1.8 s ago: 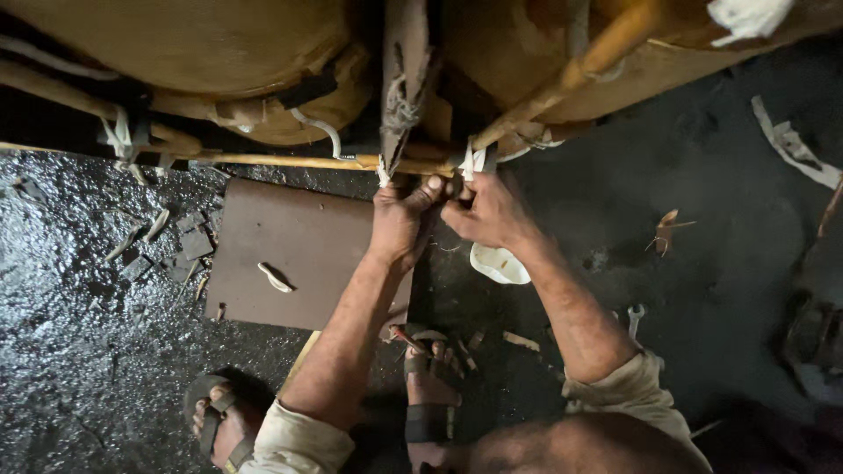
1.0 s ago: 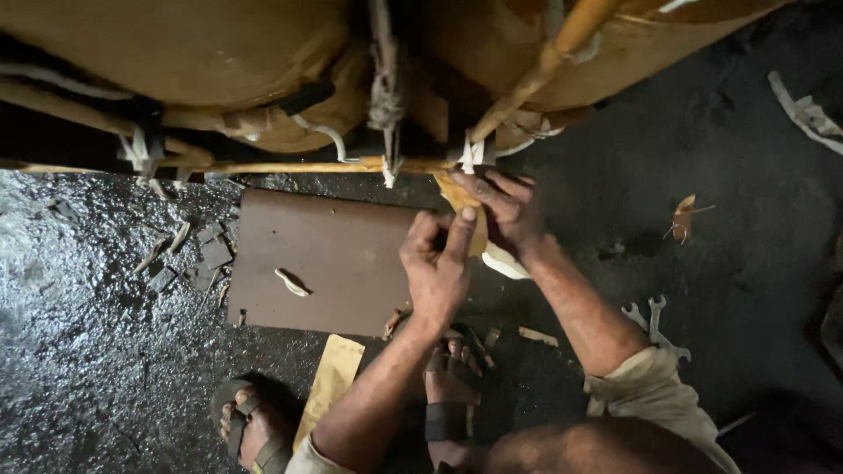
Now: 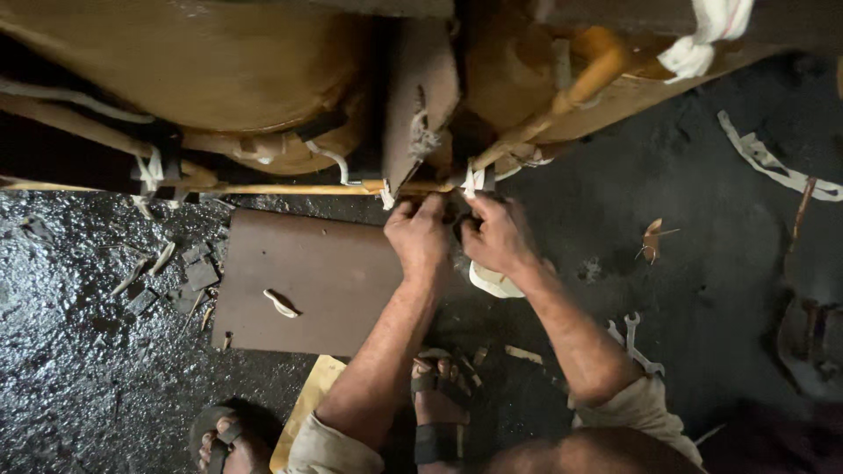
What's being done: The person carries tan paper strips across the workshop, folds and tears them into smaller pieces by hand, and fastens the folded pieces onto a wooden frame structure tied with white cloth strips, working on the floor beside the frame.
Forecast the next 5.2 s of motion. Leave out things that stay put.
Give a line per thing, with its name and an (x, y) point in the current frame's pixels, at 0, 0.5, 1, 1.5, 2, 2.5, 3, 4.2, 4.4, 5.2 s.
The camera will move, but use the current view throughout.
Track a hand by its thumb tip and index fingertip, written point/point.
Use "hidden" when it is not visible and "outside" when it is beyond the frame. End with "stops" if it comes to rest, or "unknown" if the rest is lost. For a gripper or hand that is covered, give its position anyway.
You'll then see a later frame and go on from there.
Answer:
short tan paper strip: (448, 192) (450, 193) (460, 229) (473, 200) (450, 188) (452, 184) (450, 190) (451, 188) (452, 186) (432, 201)
left hand: (436, 195)/(437, 199) (445, 196)/(443, 208) (434, 204)/(442, 208) (434, 197)/(441, 198) (452, 193)/(456, 190) (455, 193)/(449, 192) (457, 197)/(456, 208) (454, 187)/(451, 178) (449, 184)/(449, 176) (449, 197)/(447, 192)
right hand: (463, 216)/(459, 197) (462, 205)/(476, 211) (454, 230)/(453, 231) (484, 187)/(471, 194) (479, 239)/(473, 193) (472, 225)/(467, 189) (465, 224)/(479, 191) (477, 242)/(469, 194) (475, 248)/(473, 187) (463, 236)/(459, 187)

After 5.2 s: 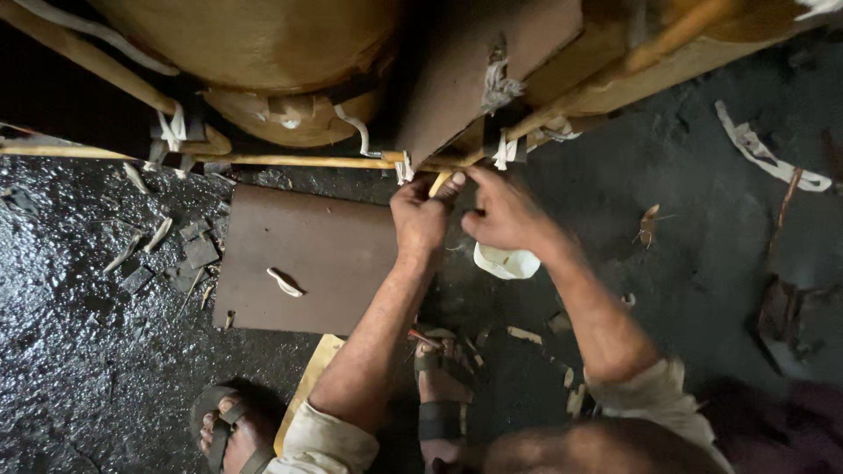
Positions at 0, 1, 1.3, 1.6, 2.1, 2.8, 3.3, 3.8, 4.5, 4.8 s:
short tan paper strip: (441, 180) (442, 179) (450, 187) (450, 183) (439, 189) (444, 186) (444, 187) (443, 171) (452, 164) (446, 162)
left hand: (459, 176)/(457, 172) (450, 187)/(438, 188) (418, 197)/(415, 175) (390, 183)/(413, 172) (383, 183)/(409, 166) (380, 181)/(406, 177) (376, 178)/(406, 178) (427, 203)/(429, 169) (447, 168)/(449, 171) (437, 162)/(441, 159)
right hand: (471, 217)/(467, 166) (502, 280)/(523, 261) (476, 237)/(467, 183) (462, 228)/(441, 183) (460, 234)/(445, 180) (464, 241)/(444, 182) (457, 246)/(433, 217) (459, 176)/(453, 169) (473, 218)/(471, 180) (465, 221)/(461, 167)

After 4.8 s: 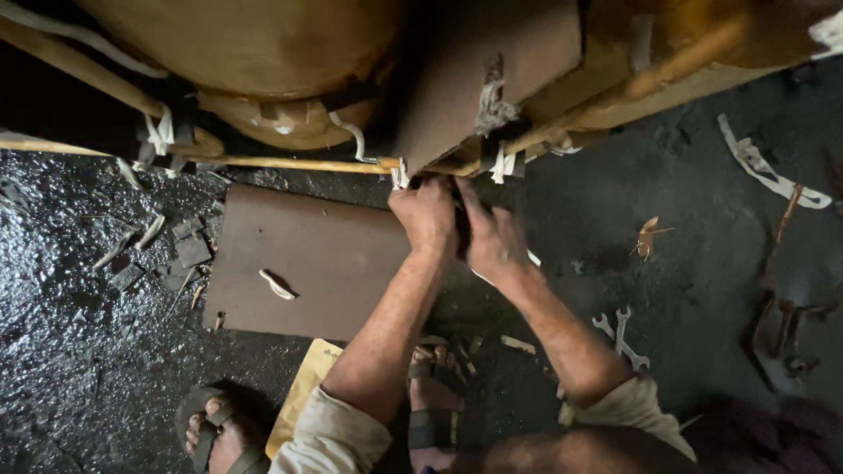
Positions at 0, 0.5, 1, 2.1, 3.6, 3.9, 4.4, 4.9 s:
long tan paper strip: (302, 392) (302, 392) (302, 392) (302, 392) (291, 425) (357, 407) (369, 400) (378, 387)
left hand: (439, 167)/(443, 164) (426, 179)/(431, 178) (421, 178)/(427, 178) (401, 195)/(394, 207) (342, 380)/(357, 343) (349, 379)/(354, 373) (368, 370)/(365, 400) (380, 357)/(366, 380)
right hand: (465, 227)/(463, 173) (453, 210)/(451, 199) (451, 181)/(446, 169) (438, 333)/(439, 307) (390, 324)/(389, 280) (438, 278)/(441, 248) (440, 279)/(437, 253) (451, 274)/(452, 241)

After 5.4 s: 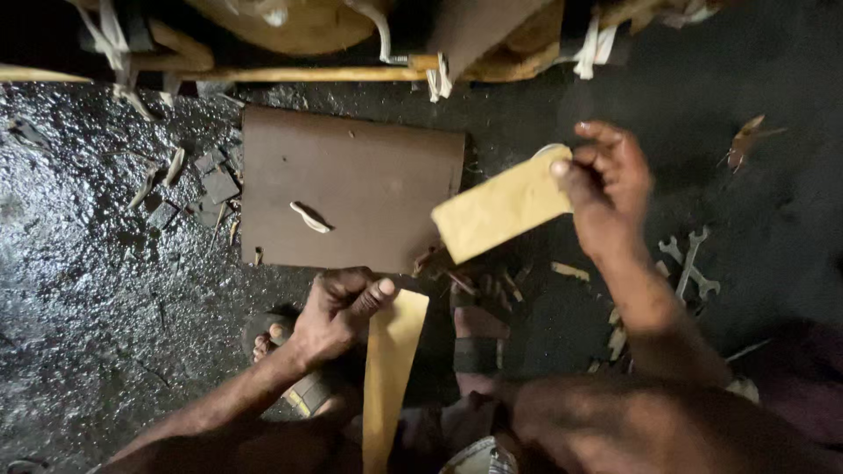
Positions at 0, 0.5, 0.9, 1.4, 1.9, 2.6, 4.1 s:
long tan paper strip: (389, 369) (363, 395) stops
folded tan paper piece: (503, 208) (436, 214) (433, 227) (416, 241) (390, 247) (333, 342) (419, 246)
left hand: (396, 284)/(390, 290) (400, 228)/(397, 226) (377, 231)/(388, 224) (338, 252)/(353, 249) (334, 254)/(320, 267) (190, 363)/(212, 327) (412, 246)/(399, 233)
right hand: (545, 164)/(563, 128) (512, 175)/(502, 150) (490, 215)/(487, 189) (493, 235)/(480, 234) (434, 240)/(459, 245) (397, 356)/(394, 334) (563, 230)/(576, 198)

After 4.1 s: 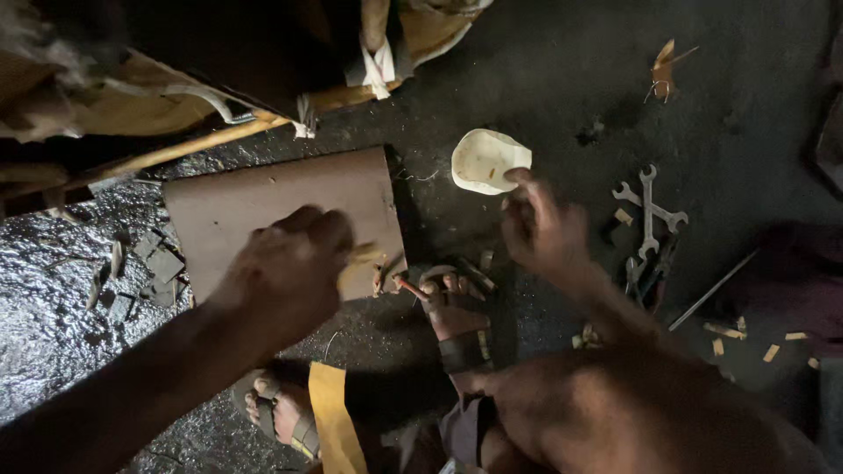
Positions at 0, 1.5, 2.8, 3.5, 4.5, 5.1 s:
folded tan paper piece: (358, 267) (464, 243) (433, 173) (478, 103) (464, 100) (453, 117)
left hand: (352, 270)/(335, 261) (469, 221)/(491, 178) (422, 147)/(430, 116) (464, 58)/(462, 52) (466, 38)/(466, 7) (436, 44)/(453, 31)
right hand: (502, 209)/(505, 174) (497, 186)/(488, 187) (502, 18)/(479, 38) (550, 9)/outside (480, 31)/outside (487, 36)/(458, 18)

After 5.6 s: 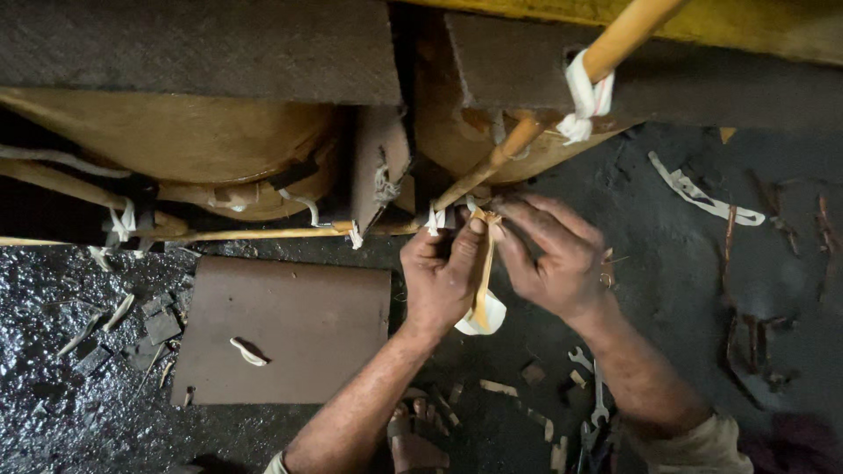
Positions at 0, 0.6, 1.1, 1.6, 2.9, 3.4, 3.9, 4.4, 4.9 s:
folded tan paper piece: (485, 267) (484, 254) (496, 274) (545, 185) (486, 214) (478, 241) (499, 235) (496, 236) (469, 206)
left hand: (477, 226)/(482, 228) (478, 218)/(481, 227) (487, 251)/(490, 254) (486, 216)/(488, 212) (488, 221)/(485, 222) (488, 277)/(467, 293) (466, 212)/(469, 200) (470, 215)/(468, 212) (477, 222)/(473, 213)
right hand: (498, 226)/(502, 201) (502, 222)/(495, 208) (484, 230)/(484, 209) (510, 202)/(496, 213) (505, 276)/(523, 266) (484, 243)/(495, 207) (528, 234)/(529, 193) (531, 326)/(504, 318) (514, 281)/(516, 260)

